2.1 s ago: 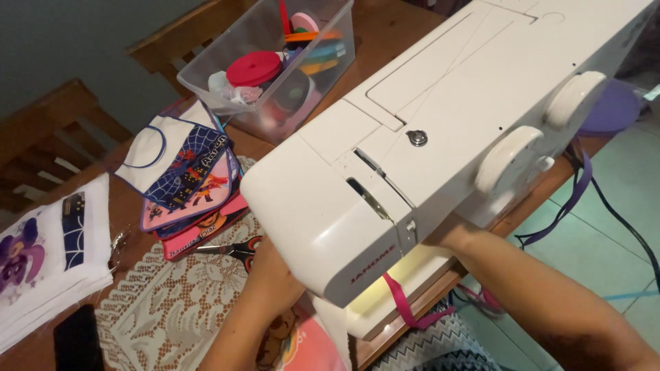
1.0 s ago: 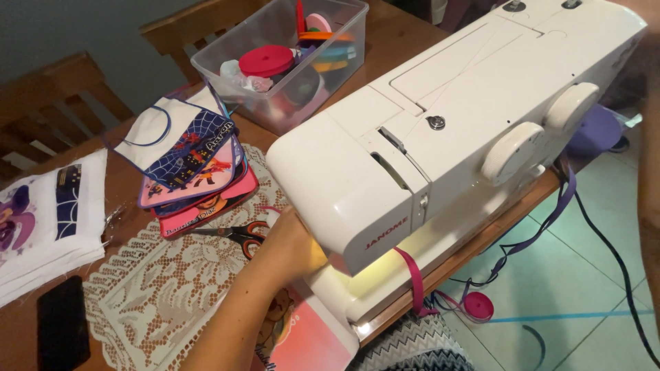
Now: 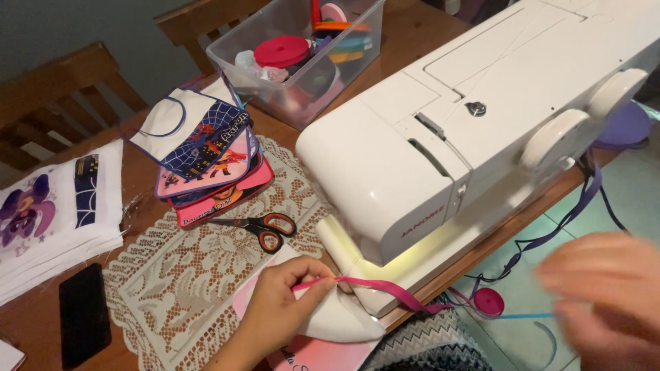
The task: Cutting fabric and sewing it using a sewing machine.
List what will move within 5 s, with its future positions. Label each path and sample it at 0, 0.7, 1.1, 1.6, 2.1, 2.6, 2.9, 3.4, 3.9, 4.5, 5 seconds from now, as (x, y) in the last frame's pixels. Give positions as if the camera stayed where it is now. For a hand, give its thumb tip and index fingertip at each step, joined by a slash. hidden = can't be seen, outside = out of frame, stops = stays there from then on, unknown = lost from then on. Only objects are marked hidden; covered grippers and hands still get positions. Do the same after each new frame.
pink and white printed fabric: (328, 322) (292, 314) (298, 318) (322, 336) (321, 337) (301, 333) (306, 332) (288, 311) (282, 316) (283, 370) (290, 350)
black and orange scissors: (256, 226) (256, 226) (256, 226) (239, 228) (224, 234) outside outside (361, 362) (359, 368) (276, 296) (271, 247)
pink ribbon: (392, 289) (359, 302) (396, 298) (410, 329) (381, 296) (392, 290) (391, 293) (394, 300) (414, 334) stops
left hand: (333, 280)/(331, 285) (330, 315)/(332, 316) (333, 317)/(333, 321) (340, 316)/(350, 315) (338, 320)/(353, 315) (329, 319)/(329, 320) (328, 322)/(326, 328) (331, 323)/(330, 333) outside/(344, 363) outside outside
right hand: (574, 298)/(559, 276) (354, 309)/(336, 289) (378, 282)/(375, 264) (263, 247)/(265, 237) (254, 238)/(256, 232) outside outside outside outside (294, 317)/(303, 325) (294, 269)/(309, 276)

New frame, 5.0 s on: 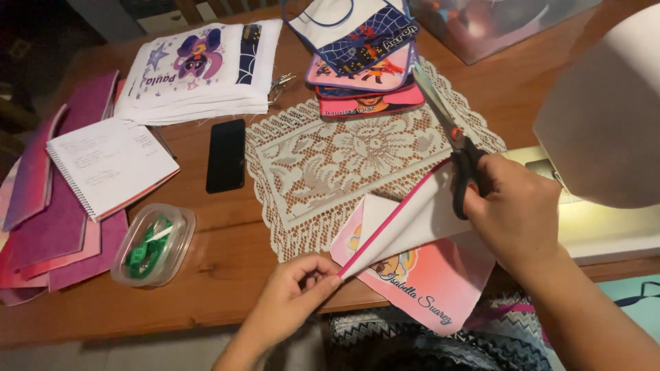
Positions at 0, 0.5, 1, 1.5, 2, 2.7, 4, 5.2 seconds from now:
pink and white printed fabric: (418, 253) (418, 237) (418, 232) (423, 228) stops
black and orange scissors: (460, 146) (418, 310) (401, 295) (414, 296) (356, 289) (341, 252) (383, 164) (383, 164)
pink ribbon: (510, 308) (510, 308) (510, 308) (510, 308) (510, 308) (510, 308) (494, 301) (505, 296)
left hand: (339, 278)/(340, 280) (339, 267)/(341, 270) (350, 274)/(346, 283) (295, 330)/(285, 334) (339, 303)/(341, 280) (320, 261)/(325, 270) (434, 203)/(435, 185) (571, 294)/(571, 289)
right hand: (468, 178)/(485, 190) (426, 356)/(442, 365) (400, 331)/(394, 330) (422, 340)/(403, 316) (390, 324)/(380, 298) (374, 307)/(370, 269) (526, 280)/(543, 272) (544, 304)/(559, 292)

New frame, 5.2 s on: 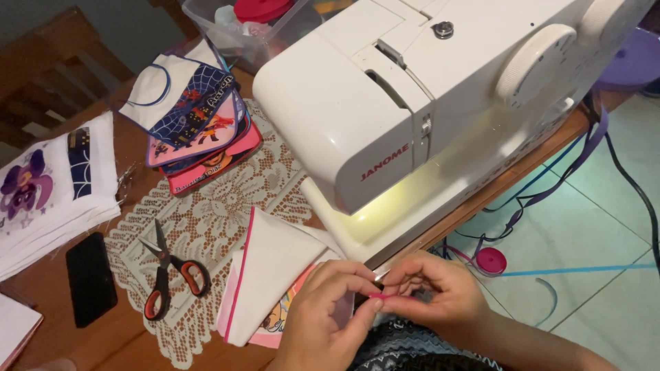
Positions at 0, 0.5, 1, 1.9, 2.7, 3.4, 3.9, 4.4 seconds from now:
pink and white printed fabric: (273, 276) (273, 276) (273, 276) (273, 276) (245, 294) (319, 309) (333, 281) (330, 283)
pink ribbon: (379, 297) (388, 307) (376, 310) (366, 297) (399, 300) (377, 318) (390, 272) (360, 249)
left hand: (378, 298)/(376, 294) (367, 325)/(362, 307) (371, 310)/(370, 310) (358, 301)/(354, 300) (197, 224)/(219, 219) (276, 226)/(274, 243) (332, 240)/(328, 241) (334, 251)/(343, 241)
right hand: (381, 306)/(389, 289) (385, 323)/(407, 300) (378, 315)/(381, 308) (369, 302)/(372, 286) (313, 319)/(305, 313) (379, 317)/(384, 320) (390, 274)/(384, 276) (367, 254)/(360, 254)

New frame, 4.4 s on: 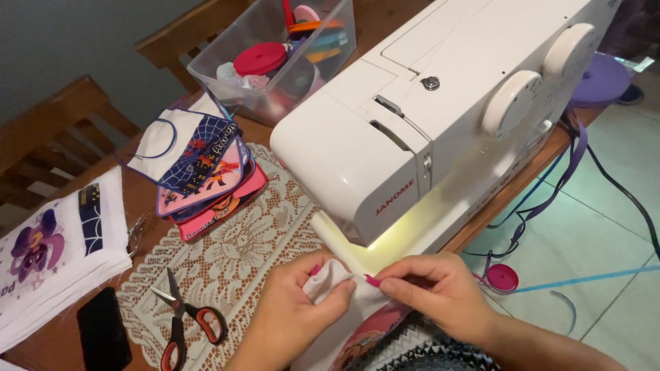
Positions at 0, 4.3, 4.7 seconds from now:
pink and white printed fabric: (351, 317) (414, 262) (416, 263)
left hand: (352, 285)/(359, 275) (386, 268)/(379, 243) (404, 286)/(393, 243)
right hand: (383, 285)/(376, 285) (419, 253)/(427, 258) (423, 250)/(425, 254)

